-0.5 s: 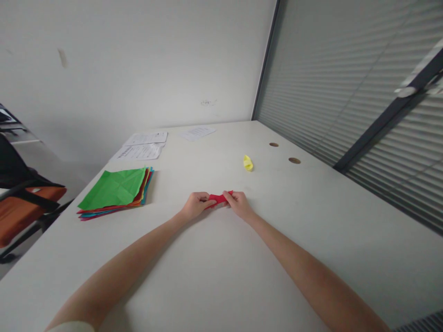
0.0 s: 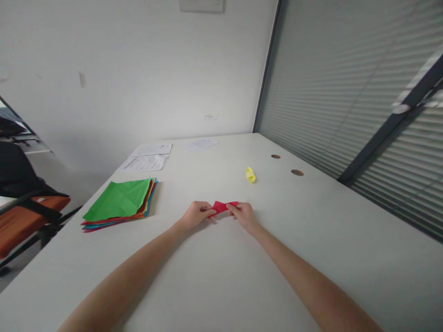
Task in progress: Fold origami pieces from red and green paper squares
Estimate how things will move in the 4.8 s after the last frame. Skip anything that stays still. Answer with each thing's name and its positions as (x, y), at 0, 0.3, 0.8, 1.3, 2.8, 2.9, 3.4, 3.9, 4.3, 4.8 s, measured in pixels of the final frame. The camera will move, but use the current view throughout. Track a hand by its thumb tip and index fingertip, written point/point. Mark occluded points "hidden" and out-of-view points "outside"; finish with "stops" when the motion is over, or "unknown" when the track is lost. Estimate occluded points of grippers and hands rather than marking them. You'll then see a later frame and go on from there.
red origami paper boat: (222, 207) (223, 205) (222, 204) (221, 212) (219, 214) (218, 217) stops
left hand: (217, 211)/(214, 216) (213, 209)/(213, 212) (209, 208)/(212, 206) (214, 214)/(218, 213) (209, 213)/(210, 220) (209, 214)/(210, 221) (211, 217)/(214, 219) (212, 216)/(213, 217) (211, 216)/(215, 216) (212, 218)/(216, 220)
right hand: (227, 204)/(230, 215) (235, 197)/(234, 210) (232, 202)/(233, 202) (226, 211)/(227, 213) (225, 213)/(226, 217) (226, 216)/(225, 219) (225, 219)/(223, 223) (224, 216)/(223, 219) stops

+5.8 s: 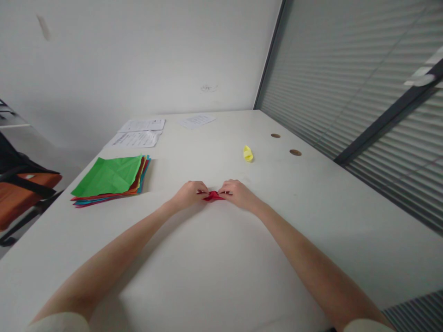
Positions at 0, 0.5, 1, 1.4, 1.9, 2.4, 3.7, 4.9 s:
red origami paper boat: (214, 196) (213, 197) (212, 197) (212, 196) (212, 197) (210, 179) (213, 196) (213, 197)
left hand: (207, 195)/(210, 199) (202, 196)/(207, 199) (203, 198)/(206, 199) (205, 196)/(205, 199) (203, 198)/(204, 197) (213, 182)/(206, 169) (205, 196)/(206, 197) (206, 197)/(206, 197)
right hand: (218, 194)/(217, 197) (220, 195)/(217, 197) (220, 196)/(219, 197) (219, 197)/(217, 197) (219, 198)/(217, 196) (220, 183)/(219, 184) (220, 196)/(218, 196) (219, 199)/(220, 195)

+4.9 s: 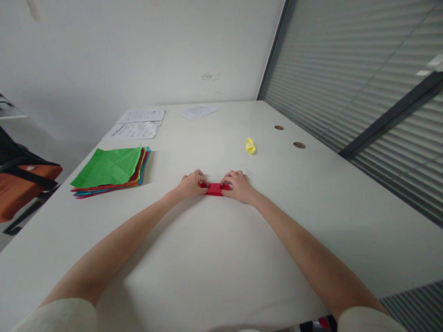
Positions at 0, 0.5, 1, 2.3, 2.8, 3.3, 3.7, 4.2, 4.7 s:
red origami paper boat: (215, 189) (214, 188) (215, 189) (217, 173) (214, 167) (216, 172) (218, 182) (217, 182) (219, 185)
left hand: (207, 189)/(207, 189) (208, 190)/(208, 189) (208, 190)/(208, 189) (211, 174)/(210, 172) (215, 171)/(207, 151) (214, 173)/(208, 156) (216, 179)/(215, 177) (214, 175)/(213, 178) (220, 179)/(218, 182)
right hand: (221, 191)/(221, 187) (221, 191)/(221, 188) (221, 192)/(221, 188) (226, 175)/(225, 176) (221, 170)/(224, 157) (225, 172)/(215, 165) (225, 174)/(218, 176) (225, 176)/(221, 178) (222, 180)/(222, 182)

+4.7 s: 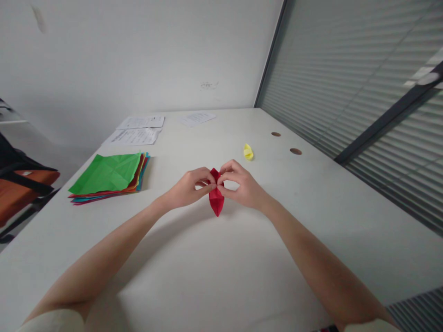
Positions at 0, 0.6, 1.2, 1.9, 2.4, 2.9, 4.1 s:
red origami paper boat: (217, 192) (219, 188) (218, 190) (218, 190) (217, 190) (215, 186) (216, 202)
left hand: (217, 186)/(216, 189) (217, 185)/(216, 185) (216, 185)/(215, 189) (215, 183)/(215, 187) (216, 185)/(216, 186) (217, 188)/(218, 178) (208, 199)/(207, 201)
right hand: (220, 187)/(220, 189) (220, 182)/(221, 184) (220, 183)/(221, 186) (221, 185)/(222, 186) (220, 184)/(221, 186) (221, 182)/(217, 183) (225, 199)/(224, 200)

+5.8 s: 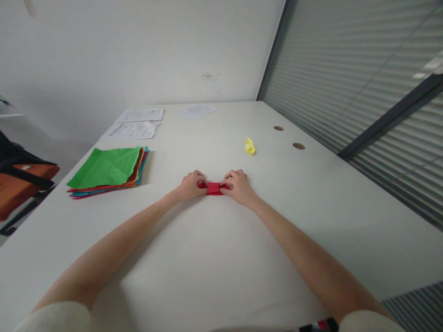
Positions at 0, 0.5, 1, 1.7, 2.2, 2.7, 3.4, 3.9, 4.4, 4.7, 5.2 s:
right hand: (220, 189)/(219, 187) (220, 190)/(220, 187) (216, 189)/(215, 192) (217, 190)/(210, 186) (215, 193)/(210, 174) (216, 191)/(206, 174) (219, 186)/(220, 186) stops

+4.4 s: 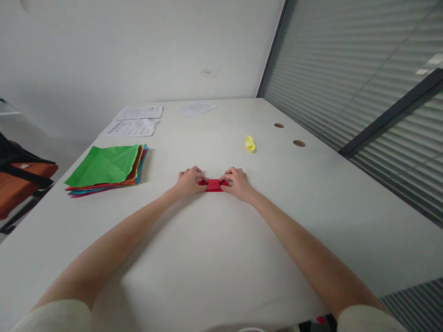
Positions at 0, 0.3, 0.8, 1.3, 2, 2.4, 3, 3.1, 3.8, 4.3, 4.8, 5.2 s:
left hand: (207, 187)/(206, 184) (207, 187)/(206, 184) (208, 187)/(207, 184) (208, 186)/(207, 185) (207, 187)/(206, 183) (207, 187)/(206, 183) (207, 187)/(206, 183) (207, 187)/(206, 183) (211, 185)/(210, 182) (211, 186)/(212, 184) (209, 185)/(210, 186) (216, 191)/(219, 184)

